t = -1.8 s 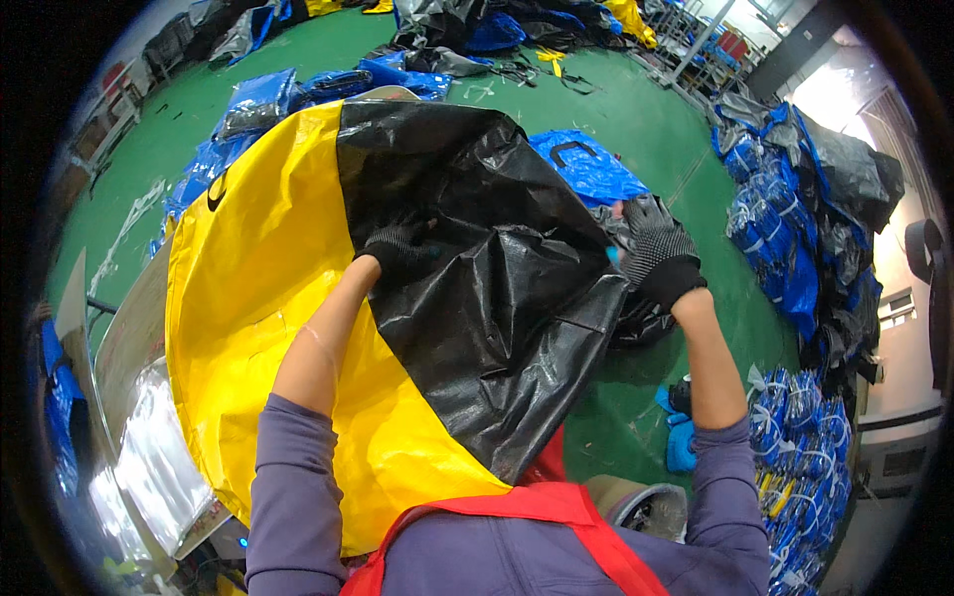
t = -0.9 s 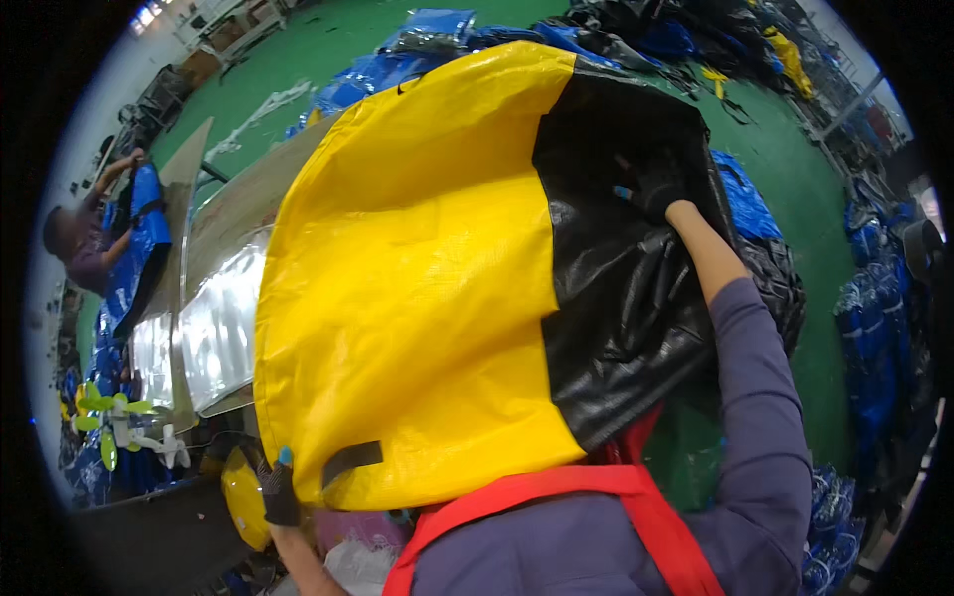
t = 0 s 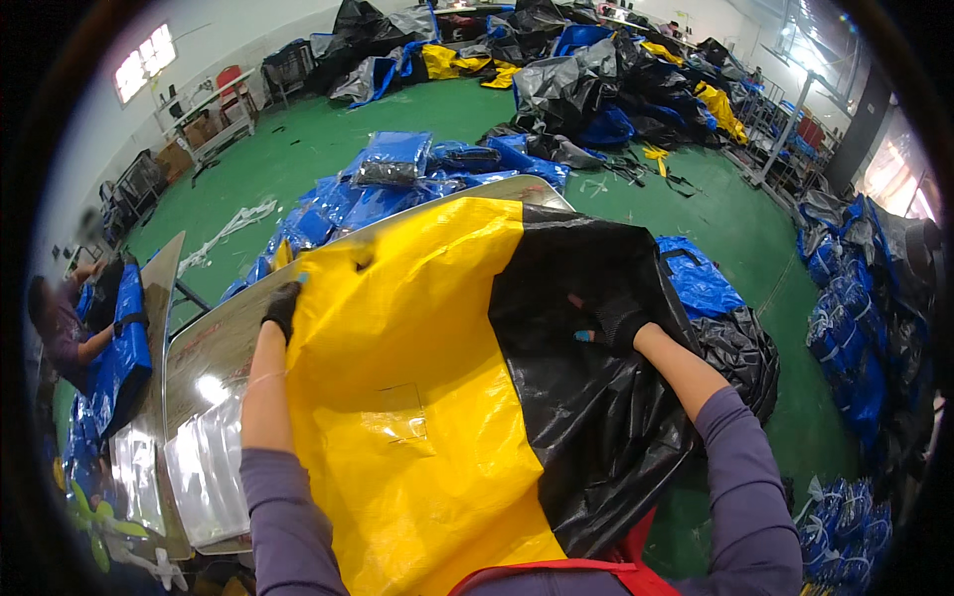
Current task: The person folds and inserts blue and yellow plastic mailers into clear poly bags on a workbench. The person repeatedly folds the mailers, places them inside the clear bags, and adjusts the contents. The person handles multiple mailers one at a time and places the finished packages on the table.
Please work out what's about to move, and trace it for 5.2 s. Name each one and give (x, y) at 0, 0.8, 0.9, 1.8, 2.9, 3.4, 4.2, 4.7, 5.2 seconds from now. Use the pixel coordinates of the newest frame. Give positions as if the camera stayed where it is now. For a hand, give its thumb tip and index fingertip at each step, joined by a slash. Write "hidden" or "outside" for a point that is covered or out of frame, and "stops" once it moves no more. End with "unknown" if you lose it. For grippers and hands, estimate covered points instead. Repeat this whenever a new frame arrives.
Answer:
yellow and black plastic mailer: (477, 387) (460, 398) (476, 385) (503, 413) (475, 446) (492, 437) (498, 395) (507, 374) (488, 378)
left hand: (282, 275)/(290, 281) (217, 282)/(209, 276) (258, 298)/(241, 278) (577, 418)/(593, 382) (269, 365)/(266, 351) (342, 424)/(326, 383) (368, 382)/(376, 366) (556, 405)/(566, 369) (299, 502)/(295, 495)
right hand: (587, 338)/(572, 293) (577, 332)/(563, 299) (569, 328)/(563, 297) (630, 406)/(634, 378) (587, 402)/(550, 400) (588, 360)/(573, 320) (602, 325)/(588, 290) (607, 355)/(604, 348) (607, 346)/(611, 344)

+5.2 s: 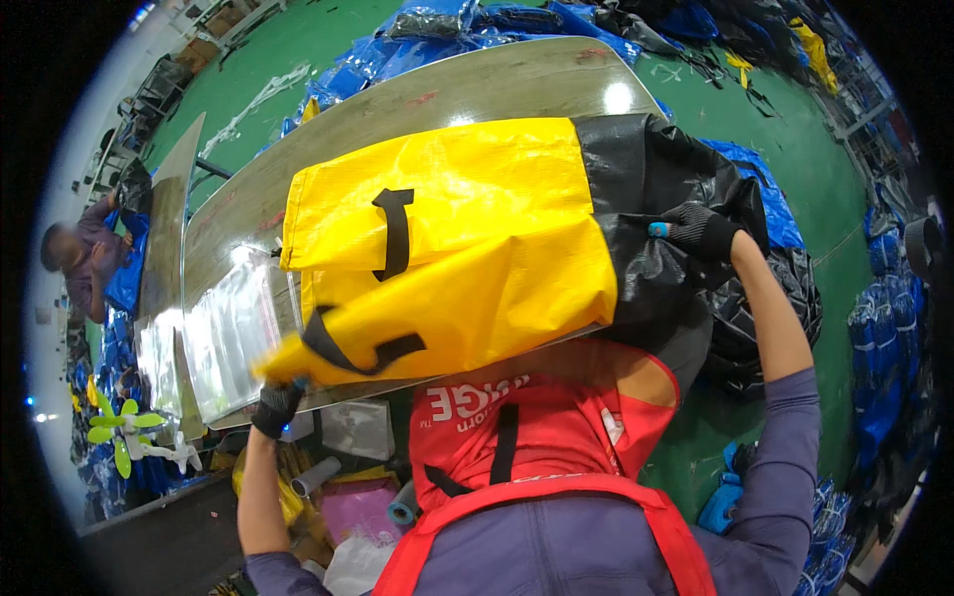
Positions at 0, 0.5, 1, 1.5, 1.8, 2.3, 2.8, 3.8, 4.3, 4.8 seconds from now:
yellow and black plastic mailer: (514, 246) (542, 268) (553, 267) (552, 295) (554, 301) (532, 297) (544, 293) (566, 284) (567, 278) (489, 313)
left hand: (303, 370)/(301, 361) (391, 319)/(372, 267) (585, 265)/(603, 226) (556, 364)/(578, 332) (501, 370)/(513, 337) (314, 350)/(319, 350) (474, 317)/(461, 258) (584, 318)/(573, 247) (650, 308)/(645, 234) (563, 421)/(565, 391)
right hand: (656, 238)/(660, 238) (662, 273)/(673, 259) (667, 290)/(684, 243) (616, 236)/(627, 224) (632, 237)/(650, 234) (641, 223)/(660, 230) (644, 220)/(664, 219) (676, 231)/(680, 211) (723, 278)/(742, 262) (562, 335)/(549, 282)

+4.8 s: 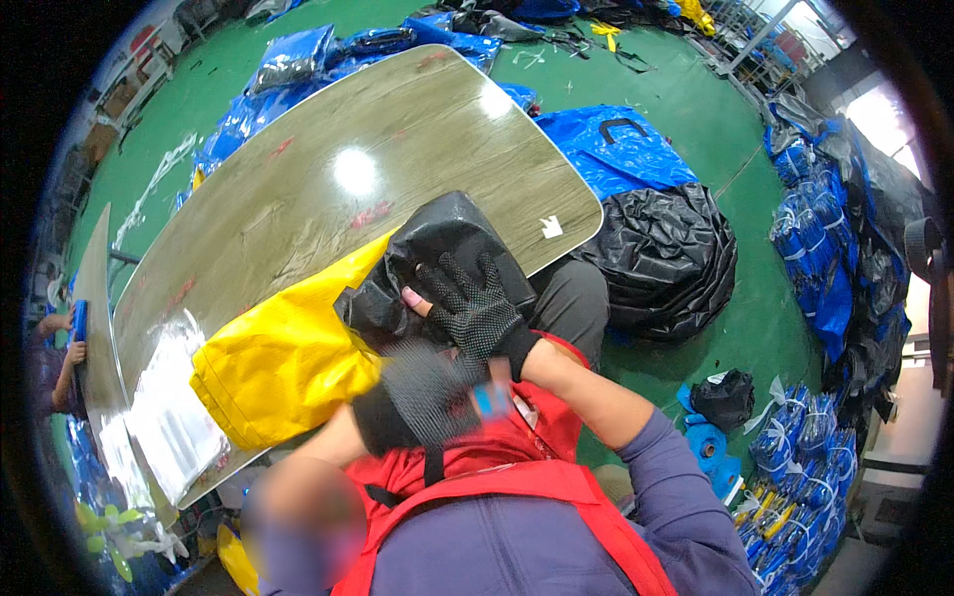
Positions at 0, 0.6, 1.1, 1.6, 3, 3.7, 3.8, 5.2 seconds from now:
yellow and black plastic mailer: (365, 328) (351, 323) (356, 335) (364, 335) (348, 340) (402, 289) (399, 288) (428, 310)
left hand: (459, 410)/(456, 381) (416, 307)/(395, 256) (410, 309)/(387, 262) (318, 351)/(301, 312) (256, 443)/(251, 431) (438, 299)/(434, 237) (435, 288)/(428, 229) (421, 234)/(421, 203)
right hand: (441, 330)/(411, 284) (371, 204)/(380, 204) (321, 213)/(331, 209) (328, 212)/(334, 209) (329, 336)/(315, 301) (365, 368)/(346, 335) (365, 365)/(347, 332) (637, 215)/(626, 217)

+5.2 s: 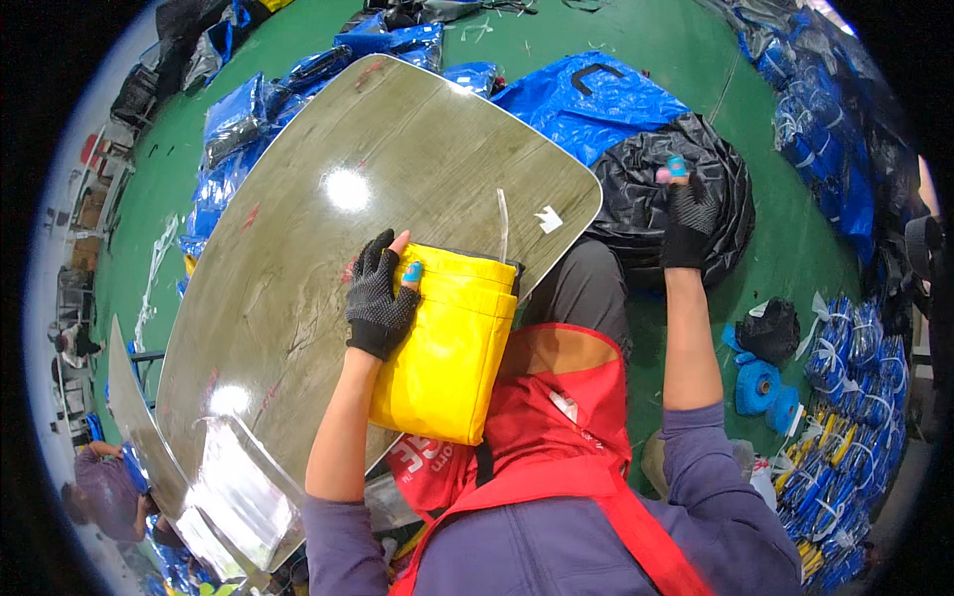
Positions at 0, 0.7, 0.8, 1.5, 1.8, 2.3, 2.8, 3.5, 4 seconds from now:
yellow and black plastic mailer: (444, 343) (446, 371) (452, 384) (444, 313) (454, 315) (455, 358) (416, 458) (425, 454) (428, 453)
clear poly bag: hidden hidden hidden (257, 444) (298, 412) (300, 412) (309, 394) (324, 349) (351, 332)
left hand: (413, 269)/(404, 235) (420, 285)/(410, 252) (403, 318)/(394, 283) (301, 428)/(278, 408) (388, 396)/(369, 382) (349, 399)/(345, 393) (367, 445)/(354, 430) (340, 445)/(332, 426) (360, 444)/(357, 426)
right hand: (635, 178)/(624, 183) (507, 332)/(472, 326) (511, 319)/(482, 293) (488, 285)/(477, 274) (505, 273)/(492, 254) (491, 333)/(481, 307) (393, 347)/(395, 349) (433, 374)/(437, 361) (478, 388)/(469, 363)

